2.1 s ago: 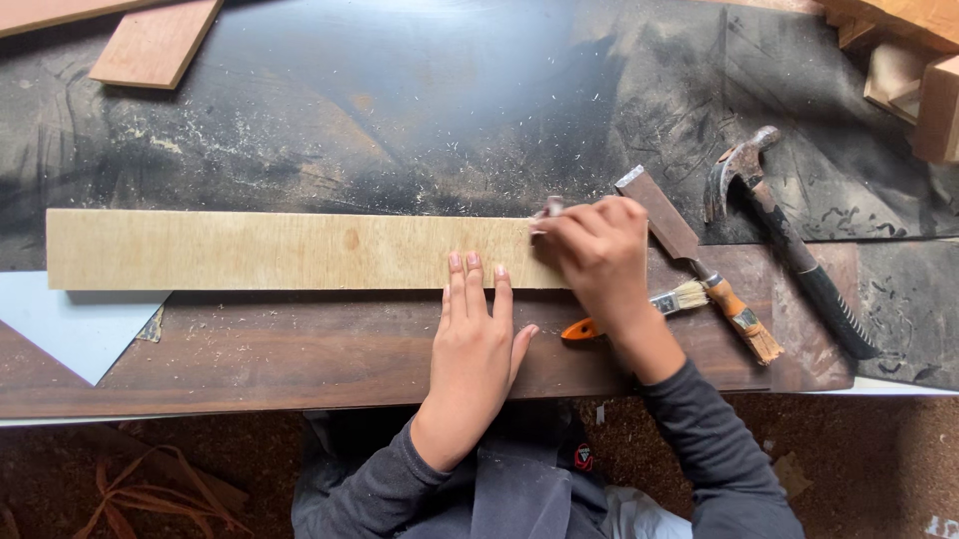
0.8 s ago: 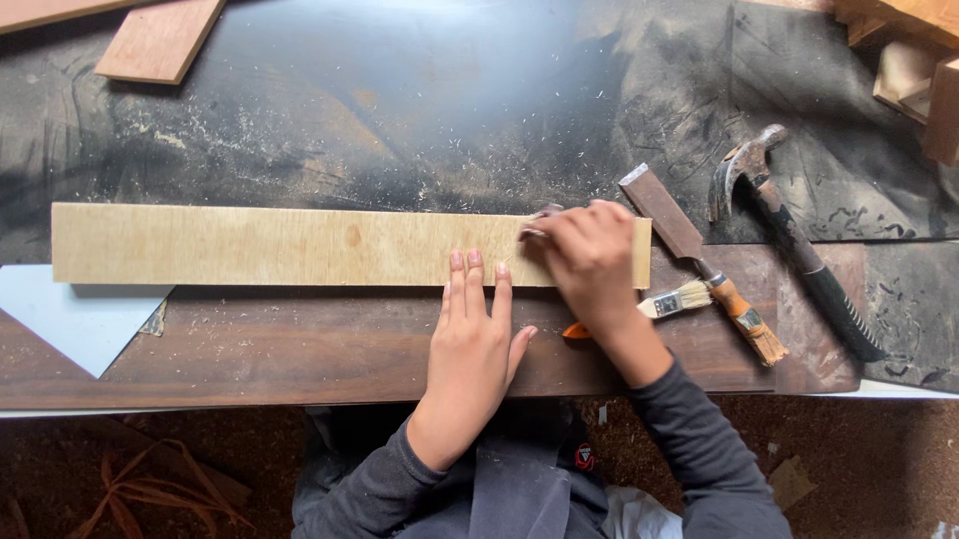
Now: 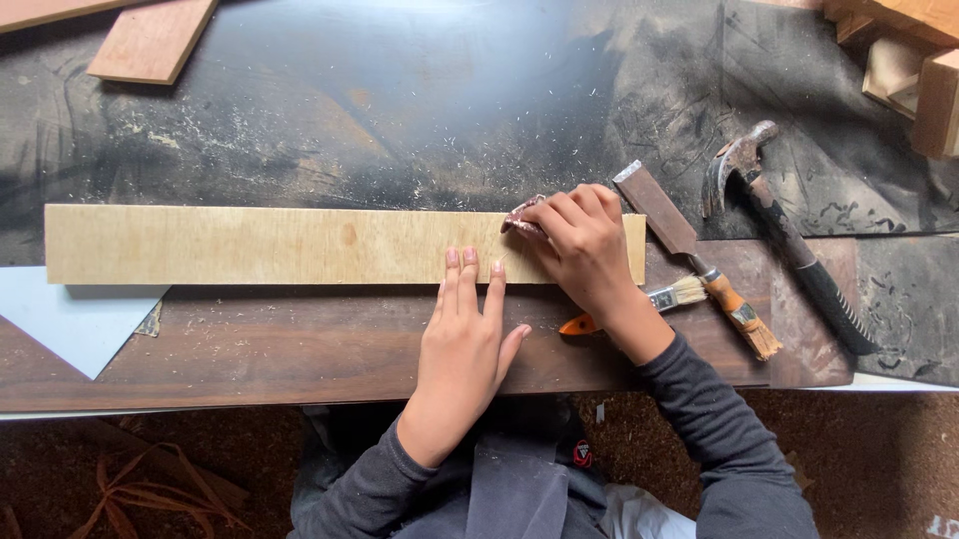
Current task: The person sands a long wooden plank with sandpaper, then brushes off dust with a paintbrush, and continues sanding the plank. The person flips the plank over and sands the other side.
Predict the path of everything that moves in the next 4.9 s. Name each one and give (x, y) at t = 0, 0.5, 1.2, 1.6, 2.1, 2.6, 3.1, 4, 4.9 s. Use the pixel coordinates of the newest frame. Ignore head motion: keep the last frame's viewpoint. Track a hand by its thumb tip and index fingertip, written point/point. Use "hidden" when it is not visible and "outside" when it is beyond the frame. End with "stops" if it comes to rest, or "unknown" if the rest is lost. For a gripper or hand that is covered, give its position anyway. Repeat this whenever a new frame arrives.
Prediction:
small maroon sandpaper piece: (523, 217) (505, 245) (499, 241) (500, 228) (468, 236) (451, 237) (563, 284) (543, 260) (549, 249)
left hand: (525, 329)/(494, 262) (527, 330)/(492, 266) (524, 330)/(497, 269) (507, 349)/(467, 270) (498, 351)/(462, 271) (497, 350)/(464, 279) (529, 338)/(490, 265) (543, 294)/(540, 264) (536, 284)/(528, 270)
right hand: (520, 232)/(528, 220) (507, 262)/(511, 242) (514, 260)/(510, 239) (512, 247)/(506, 234) (483, 258)/(476, 242) (469, 261)/(464, 249) (596, 284)/(569, 287) (572, 252)/(584, 279) (556, 285)/(567, 267)

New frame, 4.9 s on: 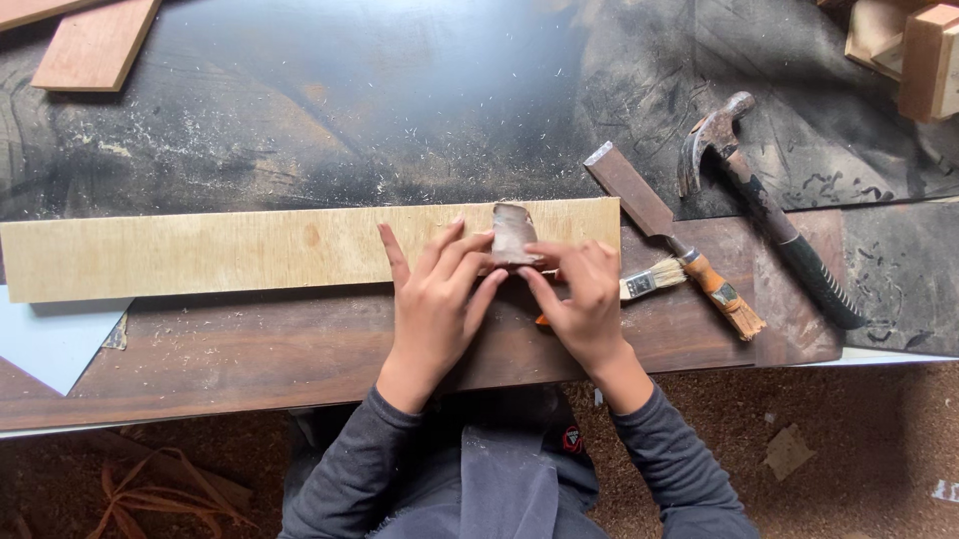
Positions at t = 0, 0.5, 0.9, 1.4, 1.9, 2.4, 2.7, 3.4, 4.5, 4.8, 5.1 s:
small maroon sandpaper piece: (512, 237) (506, 227) (509, 237) (512, 248) (532, 256) (560, 258) (572, 261) (533, 271) (605, 260) stops
long pale wooden plank: (312, 247) (312, 247) (312, 247) (312, 247) (312, 247) (312, 247) (299, 251) (258, 260) (341, 259) stops
left hand: (501, 273)/(491, 259) (497, 281)/(498, 244) (491, 277)/(494, 255) (503, 242)/(498, 229) (521, 296)/(527, 255) (553, 326)/(551, 264) (567, 346)/(554, 267) (525, 346)/(507, 271) (571, 337)/(567, 261) (589, 335)/(572, 263) (601, 322)/(604, 265)
right hand: (522, 273)/(531, 254) (508, 244)/(527, 232) (521, 269)/(525, 246) (526, 249)/(523, 228) (558, 279)/(545, 255) (574, 282)/(571, 264) (574, 285)/(571, 268) (543, 292)/(541, 271) (603, 285)/(608, 262) (612, 286)/(607, 264) (608, 292)/(610, 270)

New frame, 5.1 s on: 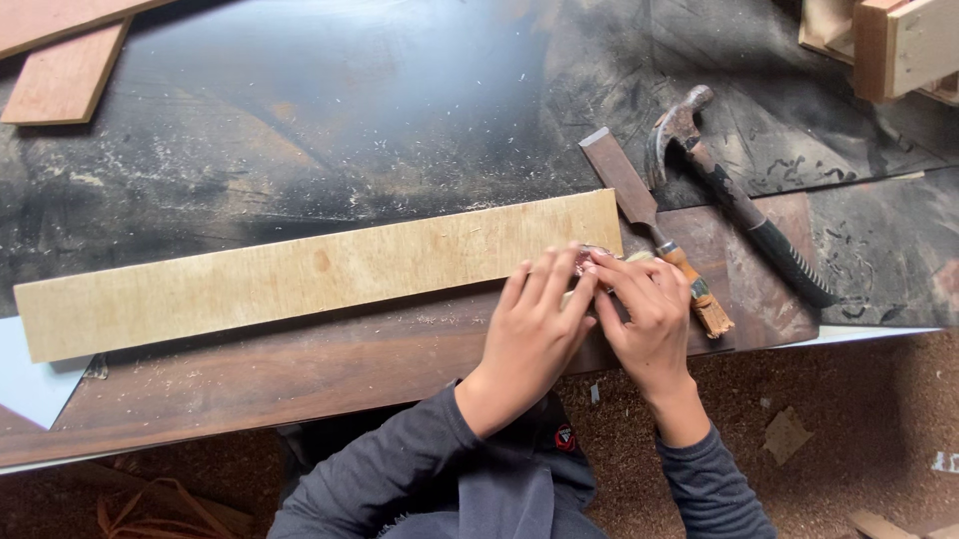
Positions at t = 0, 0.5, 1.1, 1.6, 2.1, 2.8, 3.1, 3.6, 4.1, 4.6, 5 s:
small maroon sandpaper piece: (587, 260) (575, 265) (604, 272) (648, 268) (602, 279) (312, 321) (220, 315) (225, 313) (477, 272) (583, 253) (580, 249)
claw hammer with black grip: (733, 198) (733, 198) (733, 198) (743, 220) (637, 248) (302, 303) (211, 313) (164, 327) (271, 272) stops
left hand: (588, 320)/(587, 263) (602, 346)/(601, 282) (617, 357)/(608, 279) (651, 355)/(641, 281) (613, 368)/(603, 291) (368, 395)/(312, 336) (298, 375)/(229, 331) (283, 376)/(232, 324) (494, 354)/(479, 285) (597, 339)/(582, 261) (586, 335)/(575, 257)
right hand: (594, 290)/(594, 268) (612, 296)/(601, 272) (750, 245)/(777, 212) (739, 249)/(760, 225) (648, 276)/(662, 244) (367, 313)/(347, 278) (286, 313)/(261, 279) (257, 326)/(234, 287) (495, 297)/(489, 276) (596, 278)/(596, 257) (592, 272)/(590, 252)

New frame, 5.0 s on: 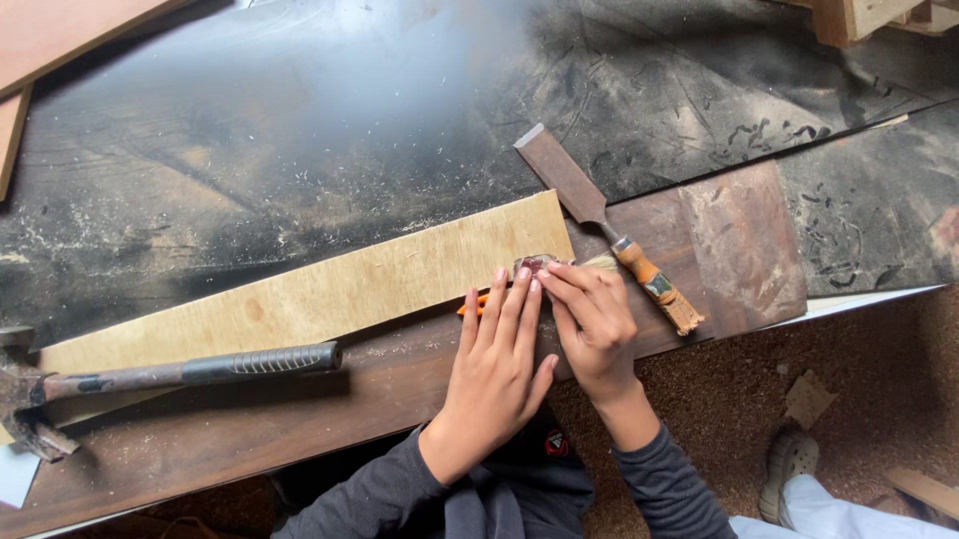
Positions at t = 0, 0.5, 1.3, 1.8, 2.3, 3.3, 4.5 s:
small maroon sandpaper piece: (536, 269) (533, 264) (536, 267) (534, 269) (520, 276) (536, 277) (666, 259)
paintbrush with orange-tipped handle: (539, 286) (539, 286) (539, 286) (539, 286) (539, 286) (538, 297) (670, 273)
left hand: (555, 359)/(531, 280) (552, 351)/(530, 273) (527, 346)/(523, 272) (529, 349)/(526, 276) (515, 365)/(503, 287) (517, 378)/(489, 301) (698, 399)/(671, 327)
right hand: (554, 291)/(547, 272) (553, 282)/(548, 266) (542, 290)/(543, 275) (538, 296)/(539, 282) (519, 300)/(522, 285) (548, 296)/(552, 288) (697, 242)/(692, 240)

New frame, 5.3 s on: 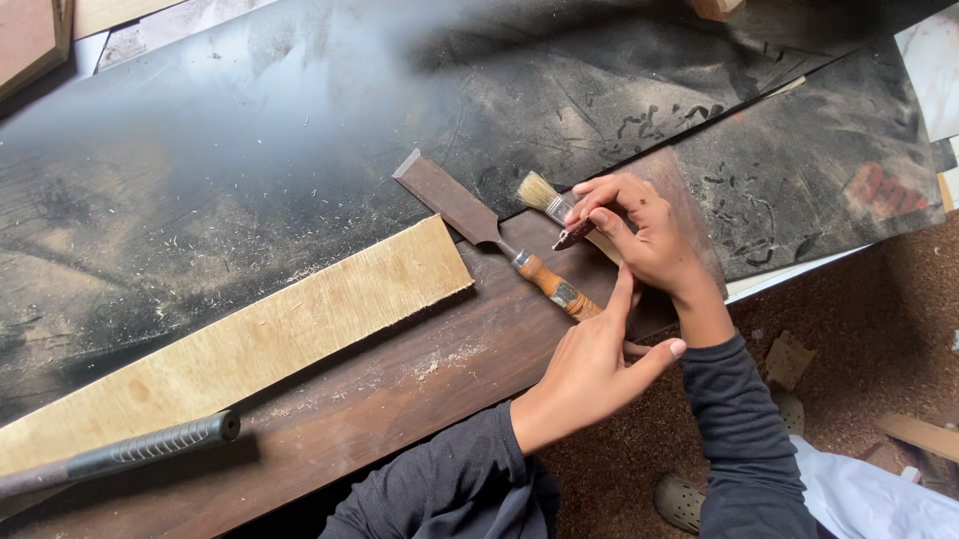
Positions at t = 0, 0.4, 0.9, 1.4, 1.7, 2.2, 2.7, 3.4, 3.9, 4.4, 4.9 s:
small maroon sandpaper piece: (575, 232) (533, 214) (447, 268) (440, 286) (451, 280) (456, 293) (479, 277) (472, 281) (458, 286) (466, 285) (448, 292)
left hand: (685, 341)/(617, 253) (595, 353)/(572, 283) (416, 358)/(383, 306) (408, 353)/(382, 303) (402, 353)/(378, 303) (399, 355)/(383, 304) (422, 356)/(405, 299) (417, 362)/(404, 302) (413, 358)/(403, 300) stops
right hand: (591, 215)/(587, 212) (556, 218)/(565, 206) (446, 295)/(451, 285) (436, 298)/(449, 299) (448, 286)/(461, 293) (460, 295)/(464, 257) (485, 271)/(490, 255) (471, 273)/(477, 261) (465, 277)/(472, 268) (470, 276)/(480, 268) (454, 279)/(461, 270)

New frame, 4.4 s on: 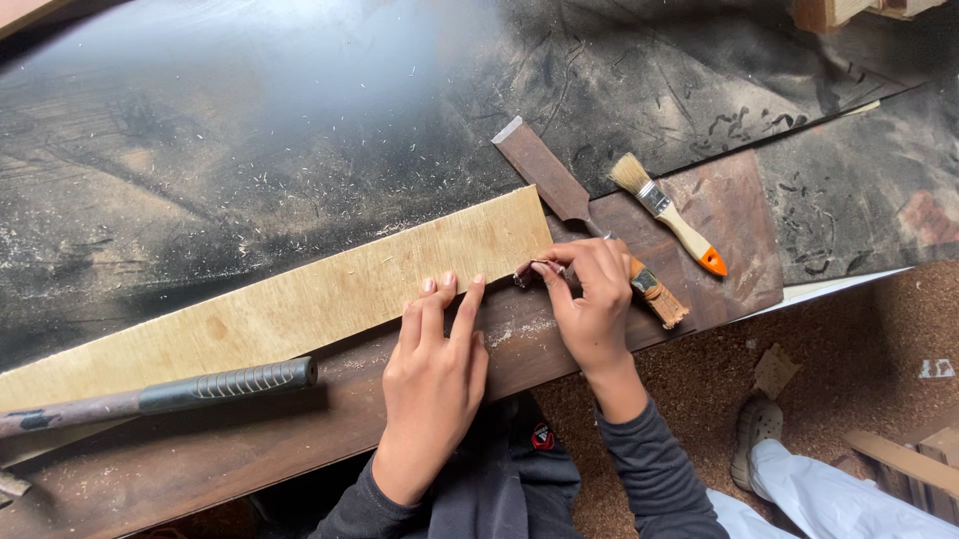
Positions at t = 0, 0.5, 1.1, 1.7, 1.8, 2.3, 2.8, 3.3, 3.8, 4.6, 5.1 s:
small maroon sandpaper piece: (532, 271) (515, 275) (545, 258) (558, 261) (560, 262) (527, 260) (521, 254) (471, 280) (494, 277) (450, 281) (495, 270)
left hand: (472, 337)/(475, 274) (473, 336)/(472, 274) (474, 336)/(472, 276) (482, 340)/(473, 279) (483, 341)/(472, 279) (483, 344)/(468, 282) (460, 353)/(433, 290) (447, 346)/(417, 281) (446, 348)/(424, 285) (448, 350)/(416, 284) (444, 354)/(450, 295)
right hand: (538, 263)/(549, 257) (523, 264)/(532, 256) (549, 257)/(567, 247) (561, 274)/(573, 255) (560, 277)/(571, 256) (541, 283)/(546, 263) (507, 277)/(511, 269) (475, 290)/(488, 292) (493, 286)/(508, 289) (460, 300)/(454, 282) (489, 279)/(500, 250)

